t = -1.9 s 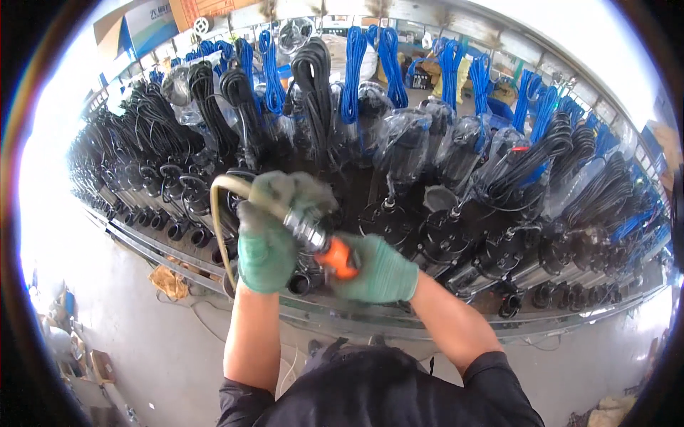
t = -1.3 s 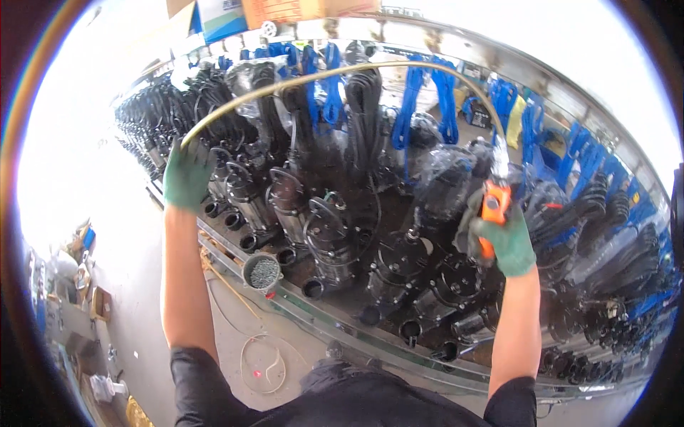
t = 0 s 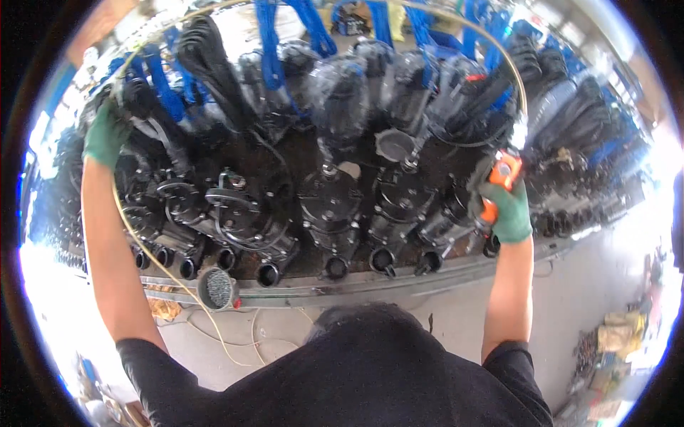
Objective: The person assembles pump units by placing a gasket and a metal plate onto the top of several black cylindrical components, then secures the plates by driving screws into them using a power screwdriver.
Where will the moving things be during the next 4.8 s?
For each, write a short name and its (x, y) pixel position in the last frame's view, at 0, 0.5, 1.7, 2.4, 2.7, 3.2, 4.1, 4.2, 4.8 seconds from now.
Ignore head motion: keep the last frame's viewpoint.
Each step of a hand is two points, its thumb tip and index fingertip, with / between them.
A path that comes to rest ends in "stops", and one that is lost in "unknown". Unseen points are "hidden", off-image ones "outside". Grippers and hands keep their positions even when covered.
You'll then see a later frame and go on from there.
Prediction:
orange pneumatic screwdriver: (501, 177) (452, 233) (426, 241) stops
yellowish air hose: (214, 9) (479, 104) (403, 84) (399, 90) stops
black curved pump handle: hidden hidden hidden hidden hidden hidden (322, 282) (316, 279) (319, 183)
coiled black power cable: (486, 91) (486, 91) (486, 91) (486, 91) (486, 91) (486, 91) (486, 91) (486, 91) (501, 78)
left hand: (111, 99)/(122, 98) (249, 227)/(252, 218) (338, 287)/(340, 269) (343, 286)/(338, 269) (332, 287)/(332, 272) (335, 293)/(336, 279) (317, 286)/(317, 274) (311, 280)/(309, 260) (312, 212)/(328, 182)
right hand: (484, 188)/(485, 173) (436, 228)/(443, 218) (427, 250)/(433, 237) (359, 251)/(364, 223) (341, 243)/(348, 225) (338, 258)/(346, 228) (338, 305)/(330, 282) (335, 307)/(328, 282) (481, 82)/(487, 84)

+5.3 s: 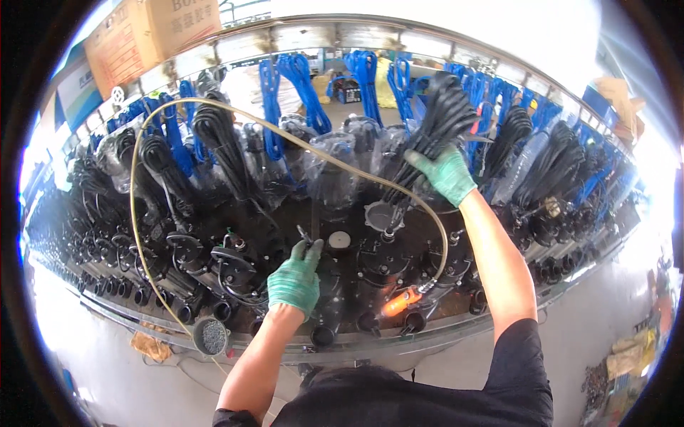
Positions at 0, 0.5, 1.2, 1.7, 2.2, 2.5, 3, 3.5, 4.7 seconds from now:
black curved pump handle: (307, 246) (313, 244) (317, 246) (302, 312) (300, 326) (312, 324) (296, 323) (284, 324) (264, 348)
coiled black power cable: (438, 128) (321, 116) (306, 136) (289, 155) stops
round metal bowl of screws: (212, 336) (212, 336) (212, 336) (212, 336) (216, 333) (226, 342) (242, 341) stops
left hand: (317, 273)/(325, 239) (319, 274)/(324, 239) (322, 275)/(326, 239) (288, 297)/(292, 266) (231, 346)/(221, 338) (248, 357)/(245, 355) (258, 357)/(254, 353) (248, 345)/(253, 340) (238, 346)/(249, 339)
right hand: (415, 154)/(423, 147) (311, 140)/(323, 134) (299, 168)/(316, 154) (311, 324)/(304, 302) (303, 341)/(304, 330) (311, 335)/(316, 330) (296, 334)/(302, 332) (291, 337)/(288, 331) (278, 354)/(271, 348)

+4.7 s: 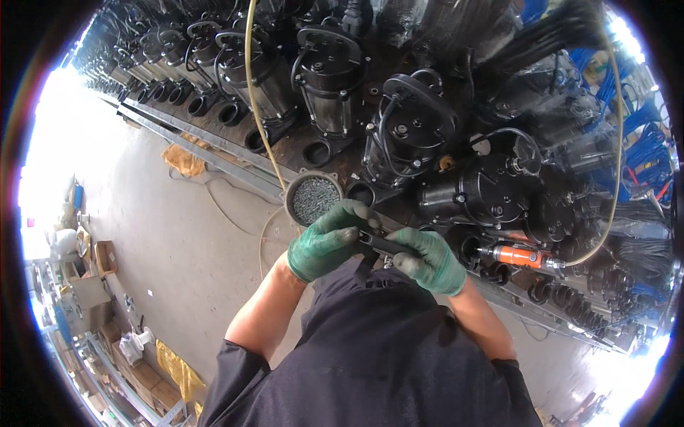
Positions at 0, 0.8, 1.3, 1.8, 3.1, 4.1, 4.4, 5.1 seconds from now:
black curved pump handle: (383, 243) (272, 239) (265, 223) (311, 234) (392, 242) (384, 245) (383, 245) (409, 242)
left hand: (350, 230)/(365, 222) (240, 257)/(259, 250) (232, 239)/(249, 230) (255, 232)/(276, 234) (340, 237)/(357, 234) (334, 235)/(351, 237) (335, 240)/(353, 237) (365, 225)/(385, 224)
right hand: (396, 258)/(386, 243) (301, 197)/(304, 199) (317, 200)/(317, 196) (362, 229)/(359, 219) (446, 237)/(440, 235) (435, 242)/(432, 237) (432, 238)/(429, 235) (441, 258)/(449, 227)

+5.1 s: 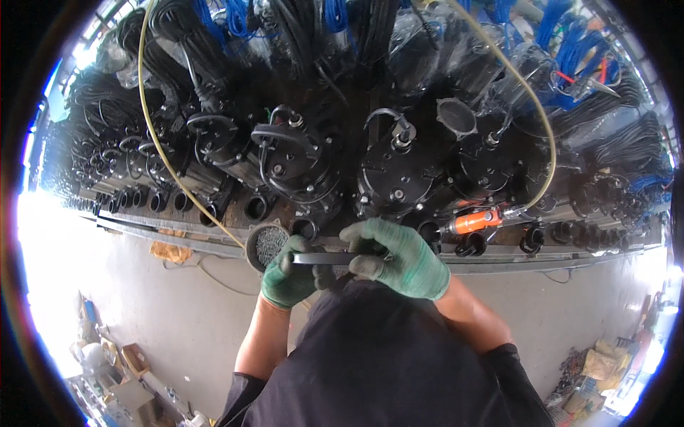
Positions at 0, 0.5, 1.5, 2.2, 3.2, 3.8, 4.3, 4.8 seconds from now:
black curved pump handle: (325, 258) (380, 141) (367, 171) (369, 163) (383, 157) (394, 159) (396, 155) (398, 154)
left hand: (286, 257)/(308, 249) (397, 146)/(401, 114) (367, 174)/(358, 170) (377, 184)/(366, 170) (390, 185)/(389, 154) (392, 187)/(393, 154) (389, 183)/(392, 152) (392, 171)/(398, 155)
right hand: (353, 263)/(349, 232) (450, 234)/(441, 208) (380, 150)/(389, 132) (373, 144)/(387, 132) (410, 115)/(405, 108) (419, 145)/(404, 149) (413, 141)/(403, 147) (425, 134)/(411, 141)

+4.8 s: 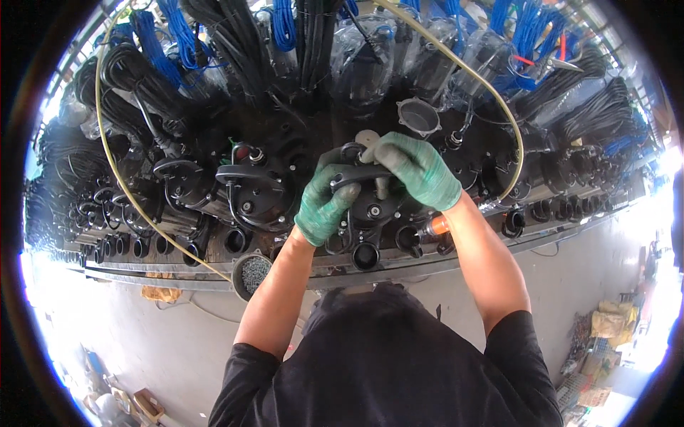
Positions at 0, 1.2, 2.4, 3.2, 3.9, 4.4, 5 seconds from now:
orange pneumatic screwdriver: (440, 225) (497, 227) (344, 115) (309, 126) (327, 121) (318, 128) (293, 147)
yellowish air hose: (444, 49) (596, 82) hidden hidden hidden (202, 248) (202, 248)
black curved pump handle: (361, 173) (369, 177) (359, 176) (358, 180) (358, 182) (351, 179) (328, 178)
left hand: (358, 190)/(361, 172) (359, 193)/(360, 176) (372, 194)/(368, 173) (370, 197)/(371, 175) (371, 201)/(371, 173) (350, 205)/(352, 165) (254, 287)/(253, 275)
right hand: (384, 149)/(372, 157) (478, 215)/(488, 199) (339, 115)/(342, 80) (313, 123)/(328, 99) (311, 132)/(315, 106) (316, 118)/(318, 108) (310, 118)/(299, 101)

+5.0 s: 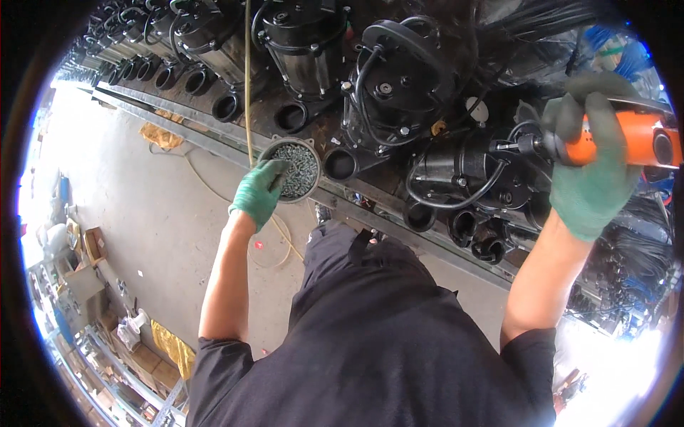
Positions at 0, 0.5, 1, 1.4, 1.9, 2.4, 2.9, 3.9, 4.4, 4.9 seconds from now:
orange pneumatic screwdriver: (620, 139) (590, 201) (520, 286) (350, 243) (443, 269) (343, 288) (387, 230) (408, 184) (405, 191) (401, 197)
yellowish air hose: (248, 85) (248, 85) (248, 85) (248, 85) (248, 85) (271, 85) (291, 75) (236, 152) stops
left hand: (284, 178)/(291, 164) (283, 179)/(296, 173) (254, 196)/(251, 178) (273, 323)/(269, 316) (331, 272)/(319, 259) (334, 267)/(336, 257) (225, 239)/(222, 230) (301, 259)/(301, 255) (311, 242)/(309, 240) (306, 253)/(304, 250)

